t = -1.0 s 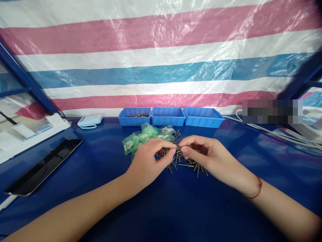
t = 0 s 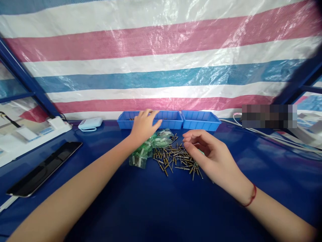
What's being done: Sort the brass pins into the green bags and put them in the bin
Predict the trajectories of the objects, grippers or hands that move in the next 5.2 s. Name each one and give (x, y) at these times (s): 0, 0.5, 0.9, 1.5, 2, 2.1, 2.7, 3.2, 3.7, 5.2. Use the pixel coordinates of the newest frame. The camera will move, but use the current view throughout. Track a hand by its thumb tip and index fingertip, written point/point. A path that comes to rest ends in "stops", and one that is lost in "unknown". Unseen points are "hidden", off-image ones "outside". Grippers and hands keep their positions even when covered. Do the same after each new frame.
brass pin: hidden hidden hidden hidden (175, 151) (176, 151) (173, 151) (173, 148) (169, 113) hidden
right hand: (184, 143)/(184, 139) (188, 147)/(184, 149) (186, 151)/(186, 157) (182, 151)/(179, 154) (175, 153)/(175, 146) (175, 153)/(177, 147) (175, 153)/(171, 159) (177, 151)/(176, 153) (191, 137)/(189, 137) (183, 141)/(182, 146)

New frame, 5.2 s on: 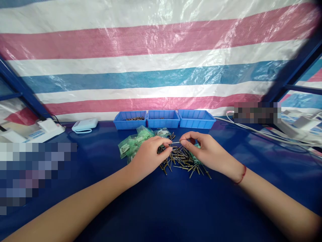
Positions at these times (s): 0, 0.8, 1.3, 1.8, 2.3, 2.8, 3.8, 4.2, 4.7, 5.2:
brass pin: hidden hidden hidden hidden (185, 142) (185, 136) (177, 140) (175, 140) (176, 140) (169, 115)
left hand: (170, 148)/(173, 144) (174, 147)/(176, 145) (173, 145)/(176, 148) (165, 120)/(164, 115) (170, 150)/(174, 147) (175, 151)/(179, 149) (172, 143)/(172, 142) (172, 144)/(173, 142) (172, 144)/(173, 142) (165, 119)/(165, 121)
right hand: (181, 139)/(180, 144) (181, 140)/(180, 145) (182, 141)/(185, 138) (192, 138)/(184, 139) (191, 140)/(188, 143) (187, 138)/(182, 133) (181, 143)/(180, 141) (179, 142)/(176, 141) (178, 143)/(180, 140) (182, 146)/(177, 140)

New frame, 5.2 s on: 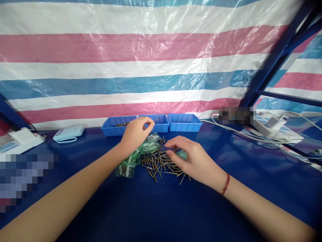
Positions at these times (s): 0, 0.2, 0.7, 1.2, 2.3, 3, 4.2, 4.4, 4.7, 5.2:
brass pin: hidden hidden hidden (161, 154) (160, 156) (157, 118) hidden hidden hidden hidden
left hand: (153, 125)/(153, 127) (155, 120)/(153, 118) (157, 158)/(160, 155) (158, 159)/(160, 154) (157, 159)/(159, 153) (148, 156)/(148, 140) (157, 167)/(167, 166) (155, 161)/(159, 153) (153, 156)/(155, 153) (151, 155)/(153, 156)
right hand: (168, 152)/(164, 146) (166, 163)/(164, 161) (167, 160)/(167, 164) (163, 155)/(162, 150) (163, 153)/(164, 146) (162, 120)/(162, 117) (160, 164)/(160, 167) (161, 157)/(156, 158) (156, 158)/(150, 157) (154, 159)/(151, 155)

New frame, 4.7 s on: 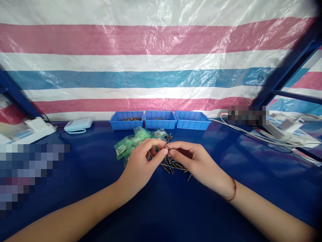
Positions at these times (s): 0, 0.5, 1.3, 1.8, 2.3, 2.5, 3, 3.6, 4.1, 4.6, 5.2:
left hand: (165, 150)/(166, 147) (163, 149)/(165, 150) (158, 112)/(159, 109) (165, 147)/(172, 144) (171, 146)/(177, 150) (170, 144)/(177, 154) (170, 142)/(176, 151) (171, 142)/(177, 152) (174, 142)/(174, 148) (164, 127)/(164, 121) (163, 153)/(169, 150)
right hand: (168, 152)/(162, 150) (167, 152)/(163, 148) (185, 142)/(180, 142) (183, 145)/(181, 150) (183, 136)/(178, 135) (182, 137)/(178, 136) (182, 136)/(180, 138) (182, 136)/(182, 141) (185, 139)/(184, 135) (178, 148)/(174, 149) (175, 148)/(173, 151)

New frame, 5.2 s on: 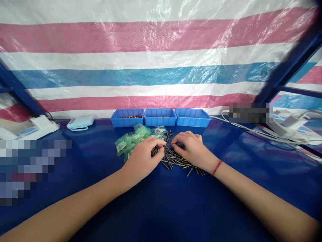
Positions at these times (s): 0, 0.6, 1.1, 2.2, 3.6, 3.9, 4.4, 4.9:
brass pin: hidden hidden hidden (174, 135) (170, 141) (170, 141) (160, 104) hidden
left hand: (162, 148)/(168, 146) (167, 146)/(167, 145) (166, 148)/(168, 149) (159, 148)/(154, 158) (165, 149)/(170, 142) (166, 149)/(168, 146) (158, 107)/(159, 107) (162, 141)/(167, 133)
right hand: (174, 144)/(172, 147) (174, 144)/(171, 147) (174, 145)/(172, 140) (176, 138)/(173, 136) (172, 140)/(173, 139) (170, 144)/(170, 141) (182, 136)/(178, 138) (176, 142)/(172, 144)

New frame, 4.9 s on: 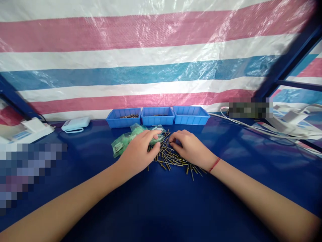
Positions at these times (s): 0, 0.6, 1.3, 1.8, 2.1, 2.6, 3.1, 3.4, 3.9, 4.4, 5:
brass pin: hidden hidden hidden hidden hidden hidden (172, 135) (171, 144) (171, 145) (170, 143) hidden
left hand: (158, 141)/(163, 133) (168, 144)/(169, 149) (167, 140)/(170, 151) (167, 141)/(171, 150) (169, 146)/(172, 147) (160, 110)/(160, 103) (164, 144)/(167, 142) (168, 148)/(174, 155) (165, 147)/(173, 154) (172, 154)/(173, 157) (163, 111)/(161, 108)
right hand: (173, 142)/(169, 143) (168, 143)/(166, 141) (171, 142)/(166, 140) (170, 140)/(166, 143) (168, 145)/(164, 143) (176, 142)/(172, 141) (176, 135)/(172, 133) (173, 138)/(170, 139) (172, 139)/(169, 138) (171, 142)/(165, 133) (178, 148)/(180, 150)

